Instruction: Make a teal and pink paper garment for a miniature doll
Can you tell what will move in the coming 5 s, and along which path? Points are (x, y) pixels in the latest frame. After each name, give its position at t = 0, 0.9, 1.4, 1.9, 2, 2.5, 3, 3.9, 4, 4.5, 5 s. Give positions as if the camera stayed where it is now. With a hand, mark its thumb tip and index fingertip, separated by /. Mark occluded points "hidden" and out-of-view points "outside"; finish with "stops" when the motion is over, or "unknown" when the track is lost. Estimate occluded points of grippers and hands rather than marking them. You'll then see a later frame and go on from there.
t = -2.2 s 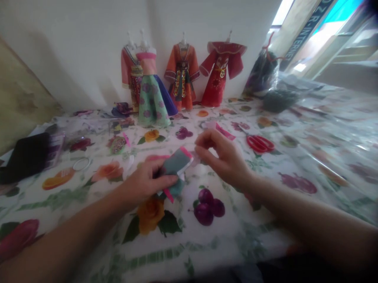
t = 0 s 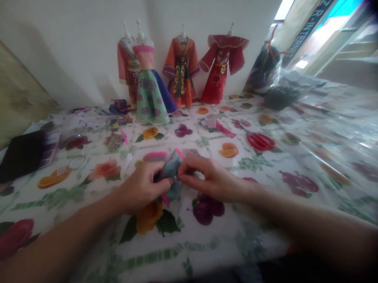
right hand: (181, 178)/(184, 182) (180, 180)/(183, 183) (180, 177)/(184, 180) (180, 182)/(188, 180) (180, 182)/(188, 181) (181, 181)/(190, 180) (184, 177)/(186, 179) (189, 181)/(192, 183) (188, 183)/(190, 185) stops

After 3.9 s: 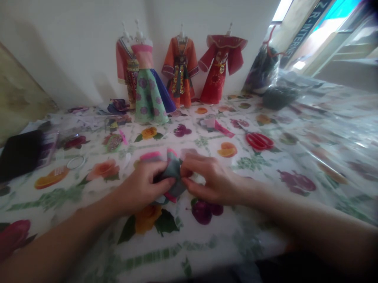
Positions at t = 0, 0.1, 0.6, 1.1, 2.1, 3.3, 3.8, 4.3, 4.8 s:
right hand: (188, 181)/(191, 183) (187, 182)/(189, 184) (185, 181)/(186, 184) (185, 181)/(186, 183) (184, 183)/(185, 185) stops

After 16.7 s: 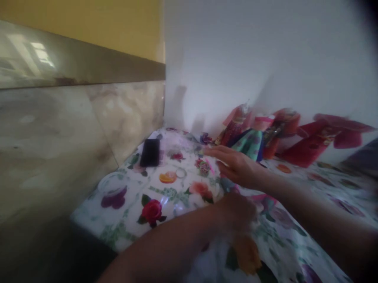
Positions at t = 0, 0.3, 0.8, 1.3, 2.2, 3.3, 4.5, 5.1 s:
teal and pink paper garment: hidden (247, 194) (257, 195) (261, 200) (263, 202) (262, 204) stops
right hand: (219, 163)/(202, 156) (271, 199)/(262, 197) (267, 210)/(268, 213) (275, 209)/(276, 216) (278, 222)/(280, 223) (278, 222)/(283, 224) (276, 224)/(278, 225) (276, 224)/(276, 224)

